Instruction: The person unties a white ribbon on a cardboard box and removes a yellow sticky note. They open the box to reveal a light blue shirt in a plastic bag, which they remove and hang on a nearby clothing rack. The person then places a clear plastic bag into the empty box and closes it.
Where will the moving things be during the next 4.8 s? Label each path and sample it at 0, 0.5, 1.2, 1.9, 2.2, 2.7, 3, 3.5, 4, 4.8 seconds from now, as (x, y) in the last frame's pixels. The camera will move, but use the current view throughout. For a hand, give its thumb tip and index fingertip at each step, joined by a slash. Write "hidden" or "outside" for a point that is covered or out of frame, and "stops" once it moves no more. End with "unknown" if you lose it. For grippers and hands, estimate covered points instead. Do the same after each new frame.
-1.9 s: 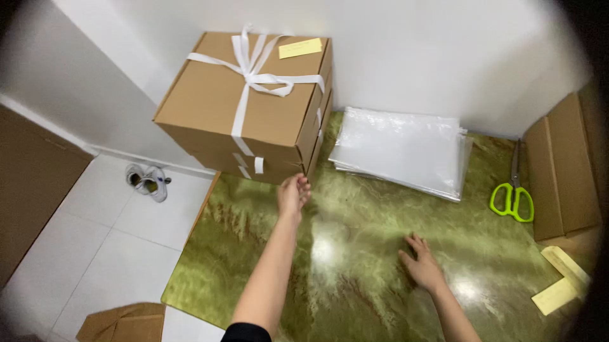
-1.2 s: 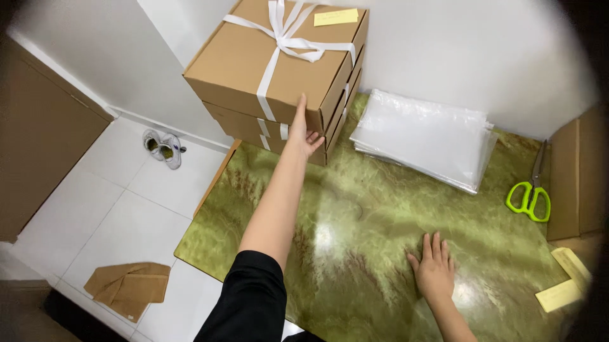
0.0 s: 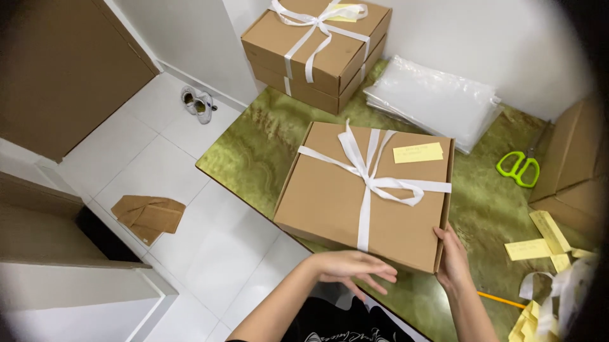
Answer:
brown cardboard box: (366, 195) (384, 209) stops
white ribbon: (369, 181) (391, 201) stops
yellow sticky note: (418, 153) (431, 175) (431, 182) (438, 200) (441, 225) (447, 238) (458, 239) (486, 248) (471, 241) (458, 275)
left hand: (389, 267)/(396, 275) (373, 220)/(373, 215) (381, 209)/(379, 214) (381, 208)/(381, 212) (424, 233)/(435, 214) (447, 244)/(440, 239) (476, 268)/(464, 256) (487, 265)/(487, 255) (462, 247)/(464, 246) (459, 255)/(462, 253)
right hand: (436, 227)/(439, 215) (467, 245)/(469, 233) (440, 189)/(452, 173) (452, 196)/(452, 194) (451, 221)/(454, 215) (466, 252)/(502, 228) (469, 266)/(470, 257) (491, 267)/(487, 262) (479, 256)/(476, 253) (503, 274)/(523, 253)

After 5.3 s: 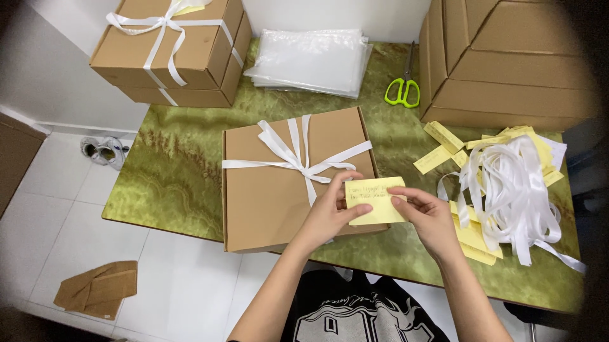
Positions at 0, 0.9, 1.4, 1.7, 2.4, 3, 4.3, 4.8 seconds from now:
yellow sticky note: (376, 200) (371, 207) (370, 212) (362, 213) (368, 214) (374, 229) (431, 274) (470, 239)
left hand: (370, 207)/(360, 175) (354, 206)/(350, 200) (357, 208)/(357, 199) (348, 209)/(349, 200) (355, 211)/(355, 203) (365, 217)/(366, 220) (433, 257)/(428, 255) (417, 232)/(427, 233)
right hand: (392, 200)/(392, 188) (386, 208)/(390, 192) (382, 207)/(382, 196) (372, 207)/(371, 196) (374, 209)/(373, 197) (370, 218)/(371, 215) (429, 265)/(430, 262) (469, 240)/(464, 245)

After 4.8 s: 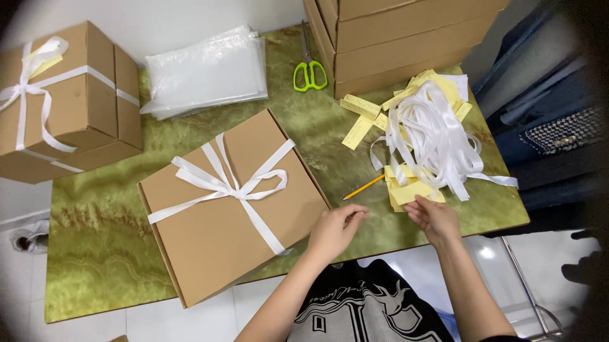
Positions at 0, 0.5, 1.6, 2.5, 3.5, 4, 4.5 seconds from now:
white ribbon: (238, 194) (238, 194) (236, 185) (233, 190) (221, 203) (246, 187) (223, 198)
left hand: (360, 217)/(369, 213) (290, 208)/(296, 202) (213, 166)/(213, 175) (181, 196)/(193, 199) (92, 255)/(86, 265) (227, 168)/(229, 167) (168, 156)/(179, 157)
right hand: (416, 196)/(414, 202) (391, 194)/(390, 207) (241, 182)/(234, 178) (228, 180)/(240, 178) (297, 88)/(295, 81) (262, 224)/(265, 209) (260, 213)/(260, 216)

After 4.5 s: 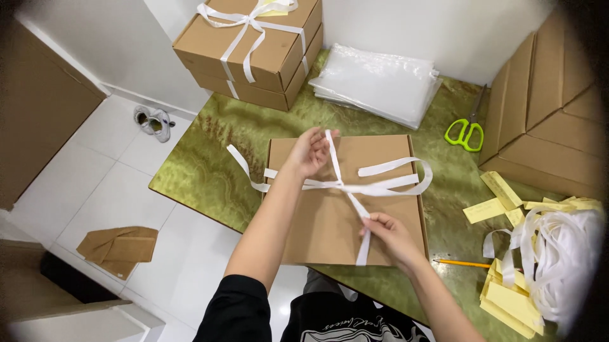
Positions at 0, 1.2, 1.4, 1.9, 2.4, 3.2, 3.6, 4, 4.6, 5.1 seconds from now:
brown cardboard box: (344, 199) (344, 199) (344, 199) (344, 199) (335, 206) (383, 235) (416, 202) (405, 164) (342, 151) (307, 156)
white ribbon: (343, 186) (345, 194) (347, 199) (328, 197) (324, 197) (265, 184) (252, 206) (282, 210) (281, 261) (229, 304)
left hand: (321, 127)/(328, 133) (149, 107)/(157, 89) (249, 138)/(243, 126) (337, 223)/(336, 201) (330, 215)/(330, 202) (247, 183)/(249, 184) (200, 197)/(203, 201) (286, 200)/(283, 203) (267, 312)/(276, 302) (201, 271)/(203, 267)
right hand: (364, 219)/(360, 221) (546, 124)/(535, 93) (542, 129)/(541, 94) (398, 234)/(402, 237) (377, 220)/(377, 237) (451, 229)/(433, 231) (488, 225)/(469, 218) (437, 201)/(426, 200) (329, 172)/(343, 187) (333, 227)/(344, 229)

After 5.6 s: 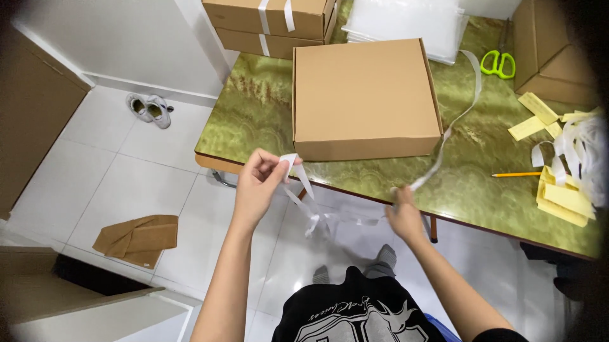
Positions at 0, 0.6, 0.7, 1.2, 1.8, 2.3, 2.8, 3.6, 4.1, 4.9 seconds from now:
white ribbon: (328, 220) (278, 202) (277, 209) (264, 202) (252, 163) (183, 93) (135, 135) (203, 182) (197, 189) (187, 195)
left hand: (290, 163)/(285, 164) (266, 188)/(262, 171) (266, 189)/(264, 174) (218, 230)/(216, 226) (225, 219)/(221, 220) (65, 162)/(63, 167) (32, 219)/(31, 224) (167, 147)/(165, 117) (148, 170)/(180, 156) (148, 150)/(185, 120)
right hand: (385, 208)/(396, 189) (295, 171)/(287, 155) (294, 150)/(270, 164) (317, 131)/(309, 132) (288, 123)/(288, 126) (280, 42)/(280, 53) (226, 22)/(218, 22) (165, 111)/(176, 113) (200, 127)/(191, 118) (174, 142)/(189, 154)

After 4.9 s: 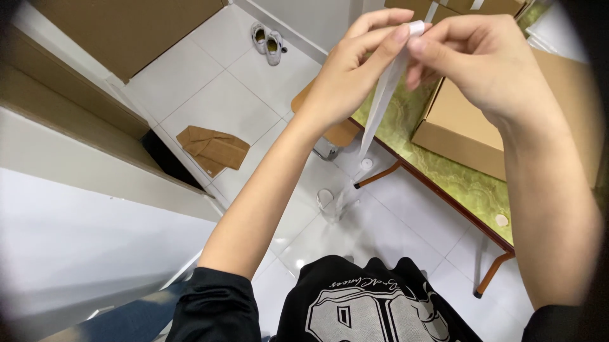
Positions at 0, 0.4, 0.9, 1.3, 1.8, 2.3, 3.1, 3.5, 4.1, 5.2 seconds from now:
white ribbon: (383, 100) (384, 100) (388, 113) (388, 106) (412, 87) (353, 111) (388, 125) (422, 122) (411, 106) (410, 89)
left hand: (402, 33)/(425, 27) (407, 24)/(435, 15) (402, 35)/(388, 51) (378, 71)/(415, 63) (426, 115)/(454, 122) (340, 32)/(368, 21) (302, 41)/(323, 31) (344, 97)/(379, 99) (369, 120)/(404, 130) (404, 123)/(429, 126)
right hand: (409, 42)/(410, 61) (409, 56)/(407, 59) (397, 67)/(375, 67) (403, 38)/(384, 31) (410, 40)/(402, 12) (361, 143)/(350, 157) (437, 172)/(420, 171) (433, 104)/(411, 84) (435, 64)/(418, 50) (432, 20)/outside

